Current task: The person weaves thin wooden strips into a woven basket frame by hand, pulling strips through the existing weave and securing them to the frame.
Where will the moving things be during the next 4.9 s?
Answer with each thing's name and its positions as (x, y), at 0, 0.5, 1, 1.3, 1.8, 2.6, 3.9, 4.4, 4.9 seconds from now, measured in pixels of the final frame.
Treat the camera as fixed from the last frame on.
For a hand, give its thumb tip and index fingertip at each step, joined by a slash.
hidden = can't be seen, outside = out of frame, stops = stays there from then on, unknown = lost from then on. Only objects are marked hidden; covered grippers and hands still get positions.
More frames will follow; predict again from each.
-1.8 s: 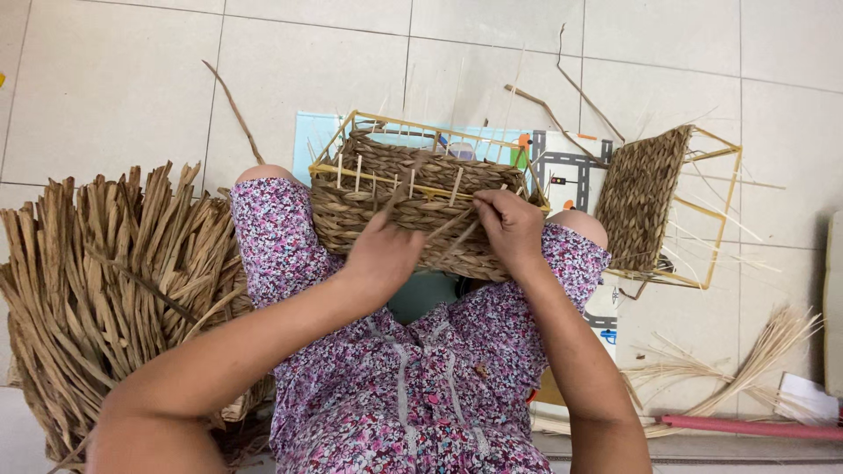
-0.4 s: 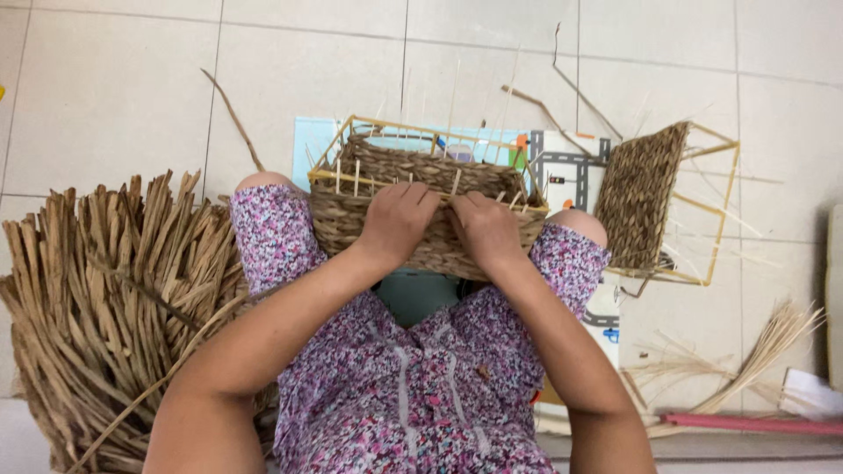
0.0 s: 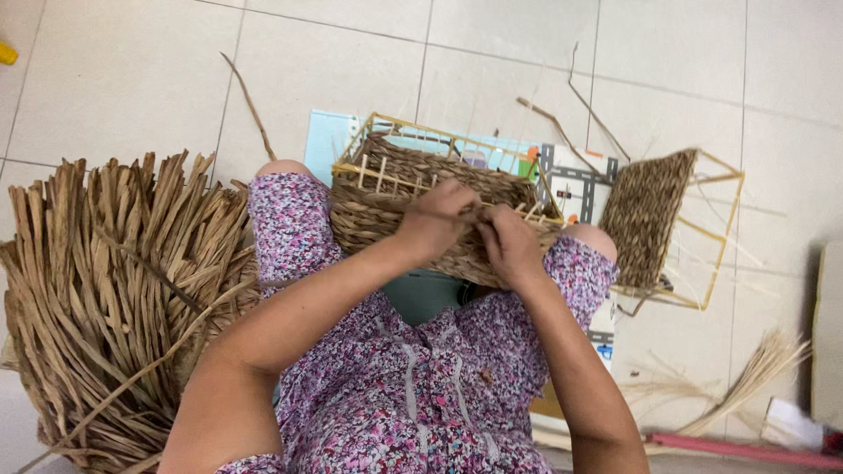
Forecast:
dried reed strand with dark tip: (477, 211) (470, 211) (396, 257) (395, 258) (396, 256) (389, 261) (367, 229) (384, 221) (340, 285)
long dried reed strand: hidden hidden hidden hidden (25, 290) (360, 221) (297, 228) (321, 224) (319, 238)
left hand: (466, 211)/(471, 194) (448, 218)/(448, 214) (217, 203)/(223, 200) (135, 245)/(131, 266) (104, 312)/(67, 321) (276, 253)/(278, 239) (463, 227)/(463, 220) (476, 219)/(476, 214) (458, 251)/(450, 238)
right hand: (481, 224)/(483, 217) (479, 219)/(480, 212) (496, 208)/(499, 203) (518, 213)/(523, 206) (523, 217)/(524, 213) (481, 212)/(482, 183) (504, 220)/(508, 203) (483, 243)/(483, 235) (490, 206)/(495, 205)

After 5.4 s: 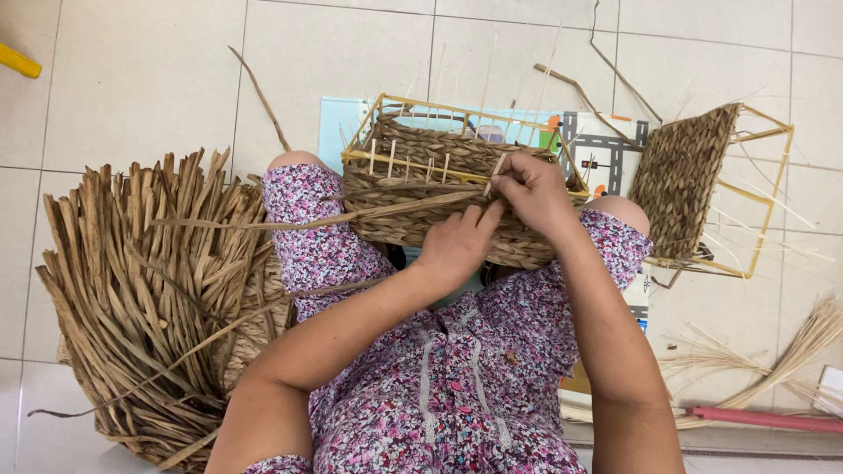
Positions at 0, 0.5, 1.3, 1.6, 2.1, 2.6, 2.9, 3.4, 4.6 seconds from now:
woven basket with yellow wire frame: (458, 182) (460, 183) (461, 181) (466, 183) (464, 187) (471, 185) (468, 187) stops
dried reed strand with dark tip: (349, 284) (349, 249) (329, 143) (359, 151) (515, 93) (478, 196) (446, 284) (415, 300) (453, 179)
long dried reed strand: (323, 221) (321, 212) (320, 225) (317, 259) (267, 278) (212, 274) (401, 241) (389, 245) (383, 252)
left hand: (488, 241)/(495, 204) (455, 200)/(460, 192) (456, 251)/(456, 238) (448, 215)/(437, 196) (469, 207)/(477, 195) (477, 202)/(479, 190) (475, 201)/(473, 195) (471, 195)/(459, 196) (444, 172)/(449, 175)
right hand: (496, 179)/(502, 178) (496, 179)/(504, 177) (471, 192)/(475, 190) (476, 192)/(478, 188) (478, 206)/(484, 183) (477, 210)/(483, 186) (476, 214)/(483, 200) stops

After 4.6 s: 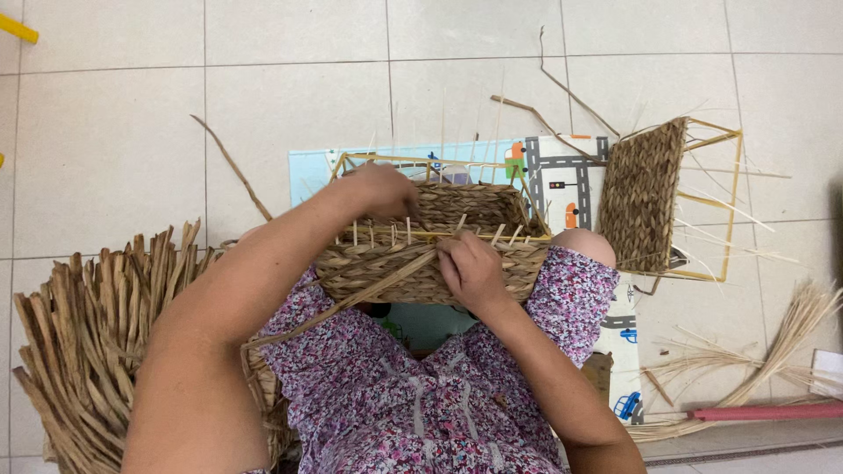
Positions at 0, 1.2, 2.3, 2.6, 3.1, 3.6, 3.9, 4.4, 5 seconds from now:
woven basket with yellow wire frame: (432, 230) (428, 228) (426, 215) (426, 215) (431, 209) (424, 215) (419, 210) (426, 210) (427, 208)
dried reed strand with dark tip: (415, 217) (379, 175) (394, 258) (371, 314) (313, 241) (279, 259) (277, 246) (297, 189) (250, 226)
long dried reed strand: (349, 303) (339, 302) (262, 333) (273, 335) (275, 327) (259, 268) (272, 262) (402, 275) (399, 279)
left hand: (405, 212)/(411, 214) (407, 217)/(410, 226) (394, 282)/(393, 274) (405, 256)/(412, 246) (394, 278)/(380, 259) (382, 219)/(380, 215) (385, 263)/(383, 254) (403, 228)/(406, 200) (376, 222)/(376, 218)
right hand: (439, 253)/(441, 246) (425, 231)/(412, 220) (402, 328)/(389, 281) (338, 422)/(299, 419) (430, 196)/(422, 194) (425, 209)/(425, 194) (410, 229)/(415, 219) (428, 230)/(431, 222) (417, 228)/(408, 215)

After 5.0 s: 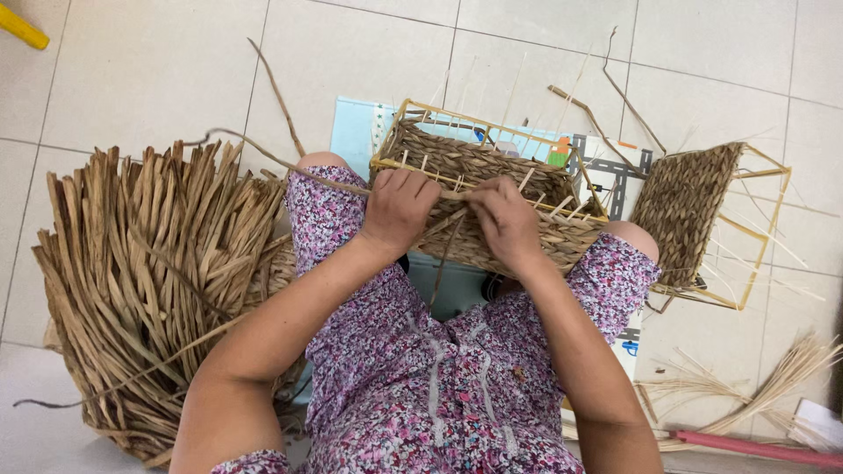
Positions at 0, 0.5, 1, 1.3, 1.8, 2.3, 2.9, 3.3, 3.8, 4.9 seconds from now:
woven basket with yellow wire frame: (485, 192) (493, 194) (498, 190) (498, 189) (504, 191) (496, 188) (498, 190) (500, 193) (502, 197) (507, 196)
dried reed strand with dark tip: (310, 175) (228, 159) (333, 195) (326, 191) (313, 204) (425, 272) (330, 234) (324, 209) (291, 187) (330, 199)
long dried reed strand: (444, 257) (436, 253) (452, 216) (458, 188) (433, 197) (303, 239) (447, 207) (450, 193) (296, 222) (429, 210)
left hand: (431, 196)/(433, 192) (403, 199)/(379, 167) (462, 239)/(437, 211) (438, 206)/(434, 185) (416, 183)/(427, 165) (468, 196)/(468, 187) (438, 193)/(433, 192) (434, 201)/(437, 194) (422, 192)/(423, 182) (413, 196)/(416, 187)
right hand: (471, 210)/(466, 195) (493, 185)/(489, 178) (495, 183)/(488, 175) (491, 180)/(485, 172) (465, 193)/(470, 184) (479, 201)/(479, 189) (467, 190)/(469, 184) (470, 176)/(475, 171) (441, 192)/(453, 184) (457, 180)/(456, 174)

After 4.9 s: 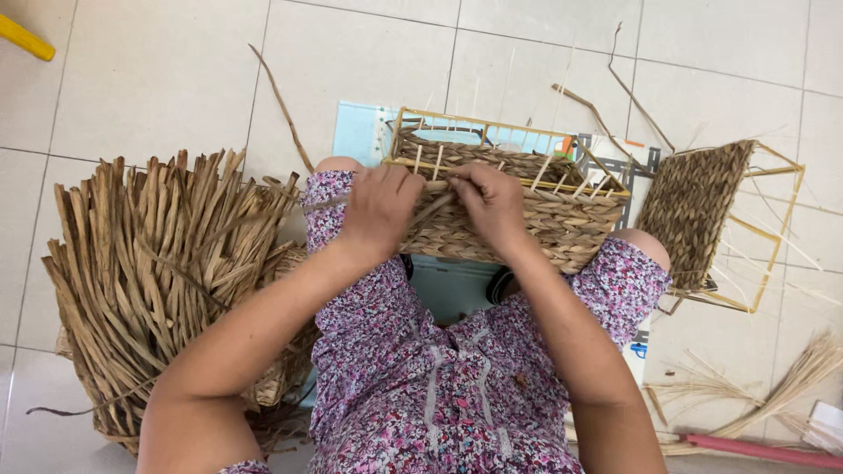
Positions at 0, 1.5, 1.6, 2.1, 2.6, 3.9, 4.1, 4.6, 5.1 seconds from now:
dried reed strand with dark tip: (329, 201) (342, 151) (314, 148) (315, 169) (263, 191) (388, 223) (398, 218) (304, 195) (348, 133)
long dried reed strand: (428, 211) (294, 238) (291, 243) (282, 242) (293, 224) (270, 230) (275, 196) (411, 196) (251, 224)
left hand: (411, 197)/(415, 188) (420, 205)/(426, 193) (400, 197)/(408, 174) (399, 218)/(399, 206) (398, 187)/(389, 177) (385, 191)/(379, 189) (394, 193)/(376, 197) (395, 193)/(383, 191) (375, 219)/(372, 200)
right hand: (455, 180)/(454, 173) (434, 192)/(436, 181) (436, 195)/(433, 182) (439, 178)/(438, 170) (420, 187)/(432, 176) (427, 178)/(428, 172) (427, 183)/(426, 180) (428, 183)/(433, 180) (410, 192)/(417, 188)

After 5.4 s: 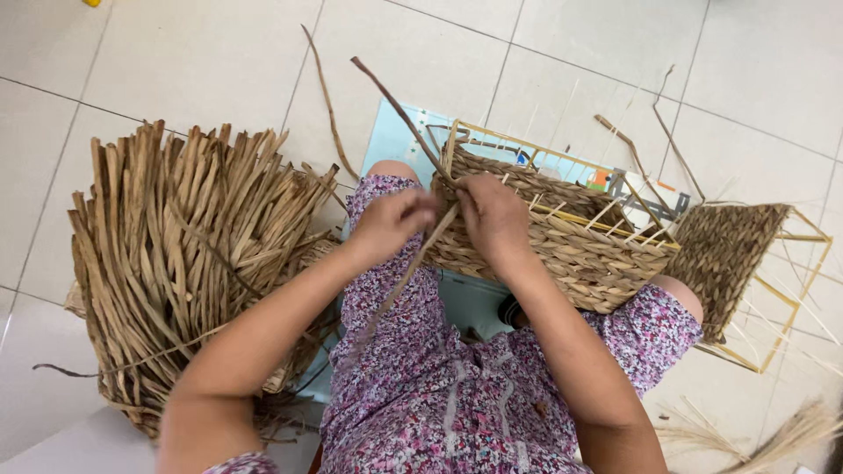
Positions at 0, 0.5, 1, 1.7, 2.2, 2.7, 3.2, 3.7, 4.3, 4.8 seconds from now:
dried reed strand with dark tip: (402, 116) (473, 154) (447, 170) (438, 175) (439, 182) (433, 180) (431, 183) (381, 167) stops
long dried reed strand: (402, 279) (446, 207) (440, 207) (436, 209) (419, 224) (419, 224) (423, 223) (375, 249) stops
left hand: (429, 217)/(434, 203) (448, 191)/(448, 181) (442, 180)/(439, 161) (435, 176)/(431, 163) (431, 177)/(425, 176) (420, 173)/(420, 161) (426, 192)/(428, 180) (234, 147)/(243, 144) (253, 241)/(241, 218) (228, 323)/(227, 302)
right hand: (460, 193)/(459, 186) (461, 196)/(463, 175) (453, 185)/(456, 183) (459, 191)/(466, 175) (472, 202)/(480, 186) (498, 202)/(499, 190) (473, 204)/(476, 182) (483, 204)/(483, 190) (475, 209)/(478, 181) (471, 219)/(467, 208)

